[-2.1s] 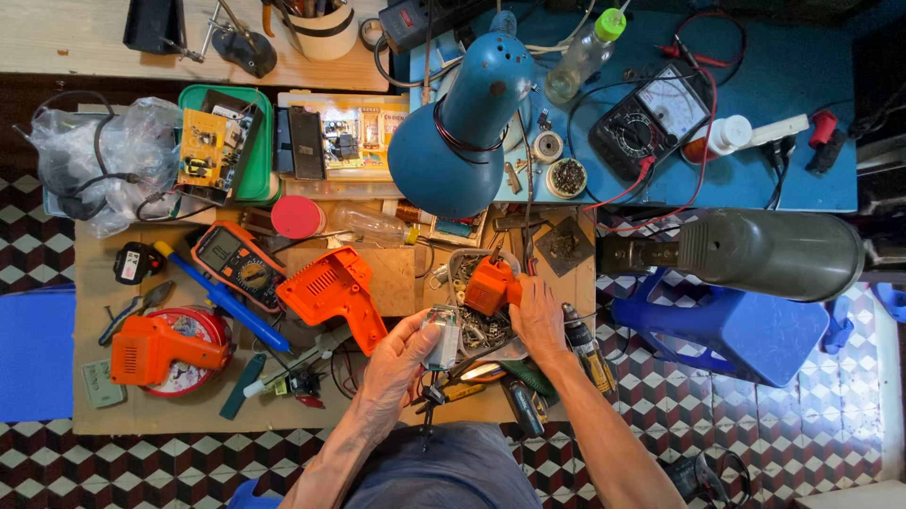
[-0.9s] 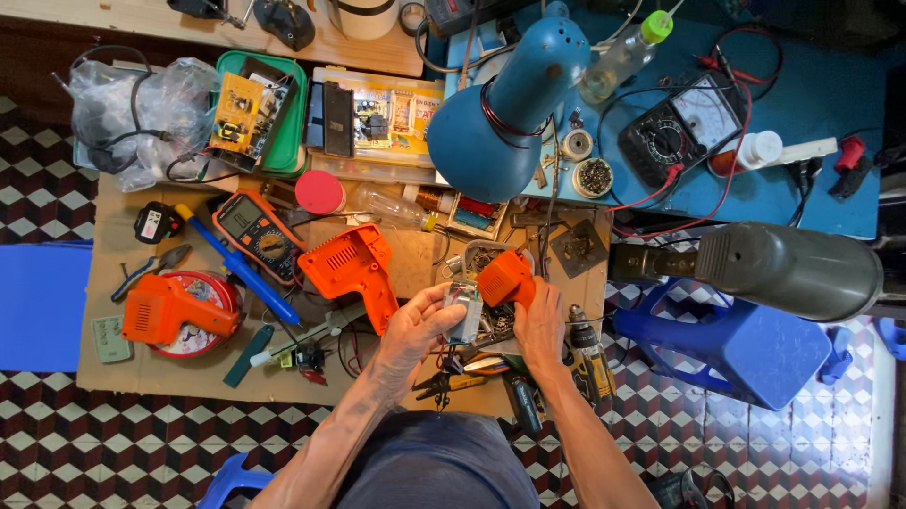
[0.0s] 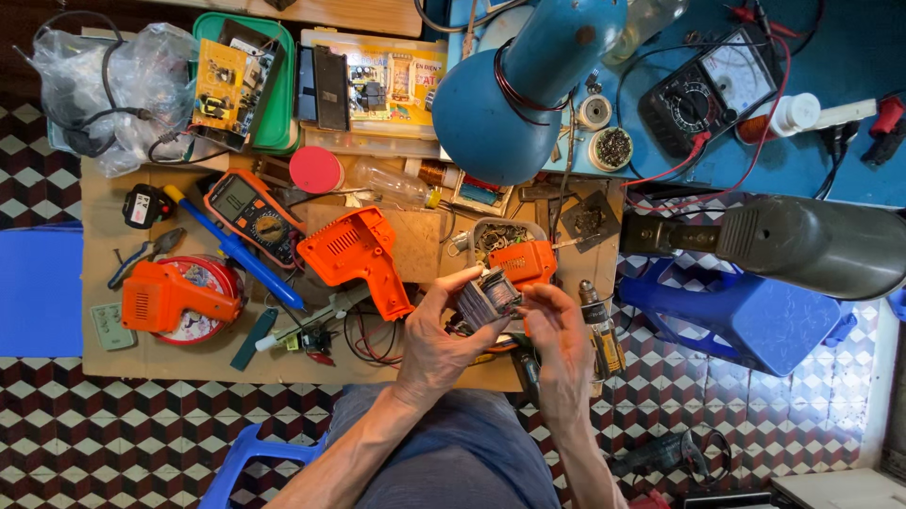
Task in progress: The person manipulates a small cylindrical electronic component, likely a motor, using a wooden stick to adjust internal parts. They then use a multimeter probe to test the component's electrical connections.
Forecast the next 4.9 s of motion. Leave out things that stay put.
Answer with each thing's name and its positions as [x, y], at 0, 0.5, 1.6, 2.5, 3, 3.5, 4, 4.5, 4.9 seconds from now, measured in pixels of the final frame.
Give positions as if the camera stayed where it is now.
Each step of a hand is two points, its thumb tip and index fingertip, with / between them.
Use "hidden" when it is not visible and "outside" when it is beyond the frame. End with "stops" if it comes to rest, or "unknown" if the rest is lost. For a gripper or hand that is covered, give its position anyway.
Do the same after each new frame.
small metal transformer with coil: [486, 298] [496, 286] [498, 292] [503, 307] [505, 319] stops
left hand: [501, 325]/[475, 274] [510, 316]/[473, 256] [516, 321]/[509, 260] [491, 265]/[501, 265] [491, 285]/[496, 281] stops
right hand: [537, 318]/[539, 290] [518, 285]/[513, 260] [532, 287]/[502, 282] [537, 290]/[505, 286] [531, 300]/[499, 297] [532, 299]/[501, 306] [534, 293]/[501, 296] [530, 302]/[500, 308] [521, 298]/[491, 309]

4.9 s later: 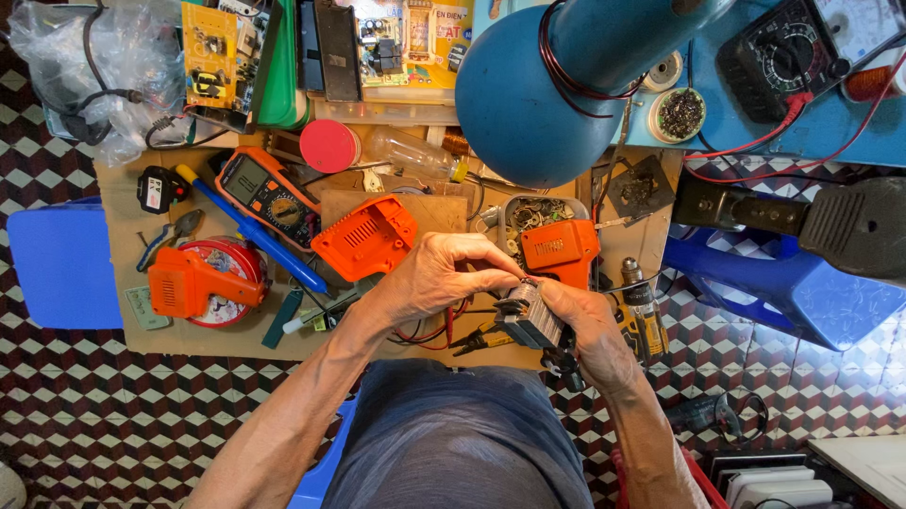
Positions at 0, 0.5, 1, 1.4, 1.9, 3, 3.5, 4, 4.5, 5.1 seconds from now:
small metal transformer with coil: [529, 315] [520, 302] [514, 274] [517, 267] [517, 266] [520, 261] stops
left hand: [510, 282]/[519, 274] [499, 273]/[506, 268] [505, 266]/[505, 251] [504, 271]/[508, 253] [504, 269]/[503, 249] [506, 269]/[505, 248] [506, 273]/[508, 249] [511, 268]/[512, 252] [506, 265]/[503, 254] [475, 256]/[482, 241]
right hand: [550, 287]/[516, 293] [535, 291]/[520, 267] [506, 288]/[528, 241] [508, 286]/[531, 238] [505, 284]/[530, 238] [504, 282]/[536, 238] [506, 281]/[540, 240] [505, 283]/[539, 242] [506, 284]/[536, 240] [507, 289]/[543, 244]

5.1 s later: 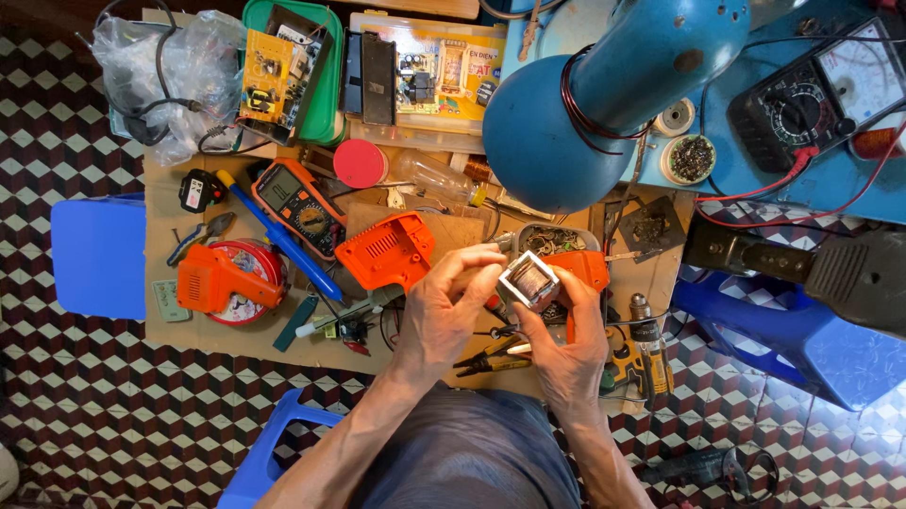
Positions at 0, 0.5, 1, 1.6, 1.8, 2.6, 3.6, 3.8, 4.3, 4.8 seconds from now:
small metal transformer with coil: [531, 281] [532, 289] [512, 278] [516, 290] [518, 295] [524, 305] [527, 308] [530, 307] stops
left hand: [490, 277]/[497, 263] [546, 332]/[543, 242] [536, 294]/[512, 228] [522, 309]/[509, 245] [524, 315]/[511, 251] [528, 319]/[520, 261] [543, 335]/[527, 262] [543, 332]/[530, 261] [533, 324]/[537, 259] [540, 320]/[540, 263]
right hand: [517, 311]/[554, 271] [555, 309]/[552, 259] [577, 287]/[581, 268] [549, 287]/[549, 275] [547, 293]/[550, 282] [552, 297]/[555, 289] [558, 298]/[560, 296] [561, 296]/[560, 292] [569, 297]/[566, 294] [572, 296]/[570, 297]

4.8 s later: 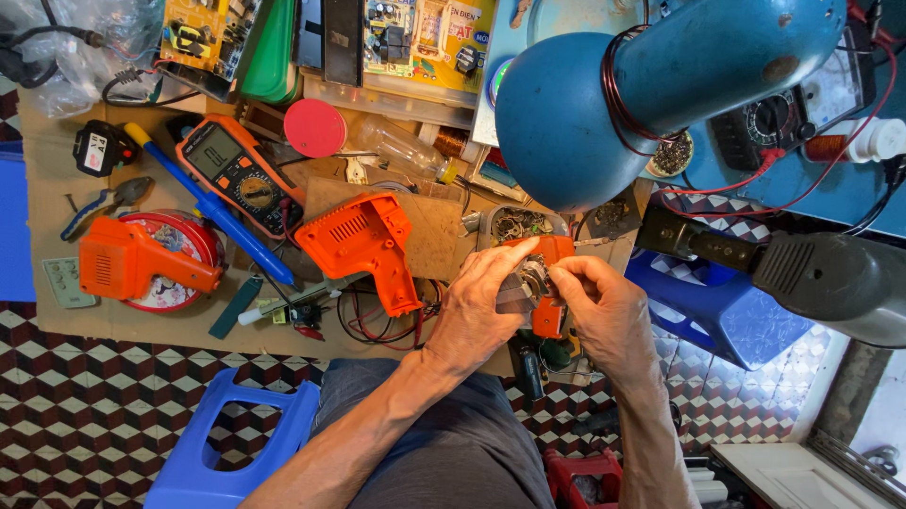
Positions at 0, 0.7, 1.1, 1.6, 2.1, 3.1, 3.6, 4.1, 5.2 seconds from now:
small metal transformer with coil: [522, 286] [521, 288] [524, 289] [524, 288] [512, 276] [513, 269] [512, 269] [498, 261] [499, 249]
left hand: [526, 298]/[531, 239] [524, 300]/[531, 240] [526, 302]/[533, 243] [525, 300]/[531, 244] [531, 299]/[515, 231] [538, 290]/[517, 221] [537, 291]/[522, 227] [531, 291]/[518, 241] [480, 214]/[517, 221]
right hand: [558, 272]/[553, 272] [559, 274]/[553, 273] [557, 275]/[551, 276] [557, 274]/[553, 276] [552, 264]/[549, 248] [558, 260]/[548, 244] [558, 259]/[548, 246] [542, 254]/[535, 242] [527, 237]/[516, 237]

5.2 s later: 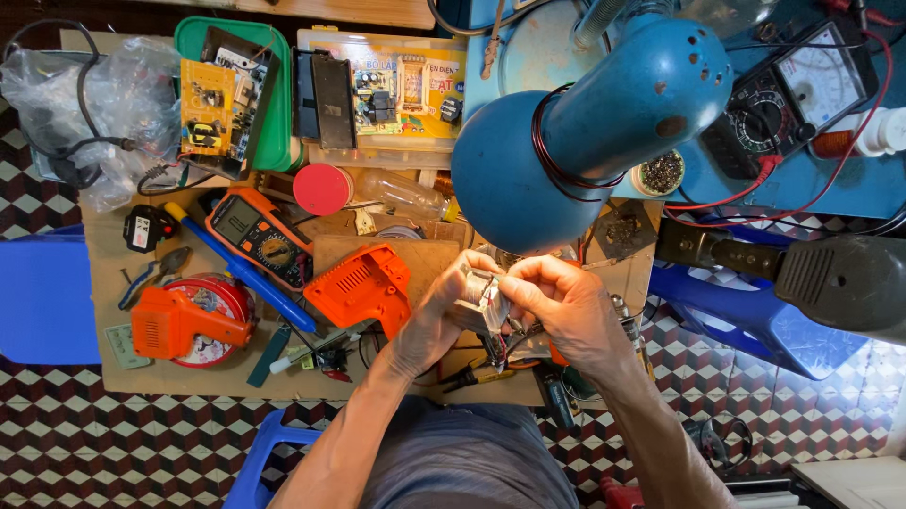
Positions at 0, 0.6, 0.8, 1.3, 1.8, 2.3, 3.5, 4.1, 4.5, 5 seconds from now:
small metal transformer with coil: [481, 298] [480, 304] [483, 305] [481, 308] [478, 306] [476, 304] [498, 295] [505, 298] stops
left hand: [452, 272]/[497, 270] [447, 242]/[499, 272] [456, 244]/[499, 280] [472, 256]/[499, 283] [470, 294]/[498, 288] [479, 310]/[495, 285] [530, 300]/[495, 266] [534, 304]/[498, 269] stops
right hand: [509, 284]/[502, 283] [502, 299]/[495, 273] [508, 303]/[504, 282] [510, 315]/[508, 296] [503, 318]/[503, 299] [499, 320]/[497, 301] [539, 302]/[534, 281] stops

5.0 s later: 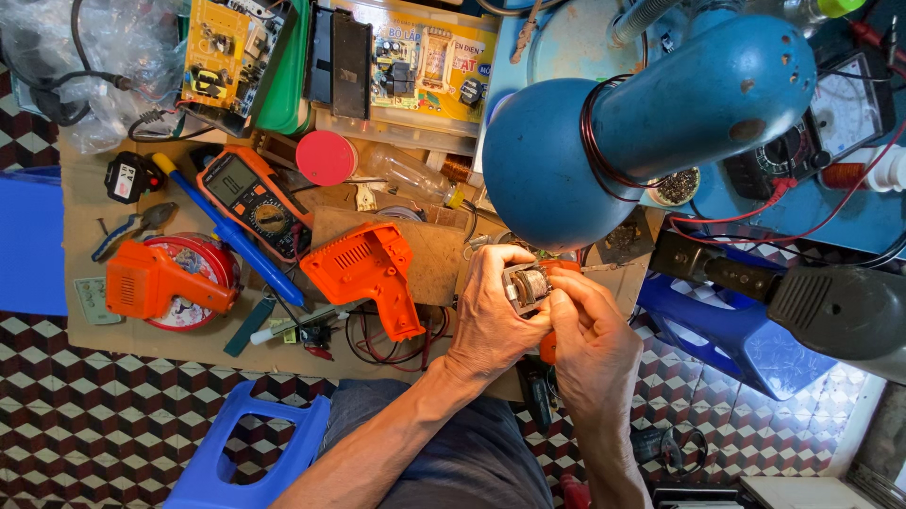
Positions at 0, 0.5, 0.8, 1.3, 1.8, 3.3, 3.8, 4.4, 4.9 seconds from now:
small metal transformer with coil: [525, 288] [524, 289] [526, 292] [533, 296] [536, 301] [474, 292] [515, 298] [504, 290] [496, 295]
left hand: [556, 298]/[523, 257] [552, 300]/[524, 260] [552, 300]/[525, 261] [558, 304]/[532, 266] [564, 310]/[536, 273] [514, 307]/[489, 257] [564, 319]/[537, 269] [545, 309]/[519, 262] [538, 315]/[508, 261]
right hand: [560, 295]/[557, 275] [557, 297]/[553, 275] [560, 298]/[555, 277] [568, 295]/[558, 279] [584, 311]/[572, 291] [488, 381]/[487, 378] [466, 382]/[467, 376] [476, 373]/[481, 366] [507, 355]/[518, 334]

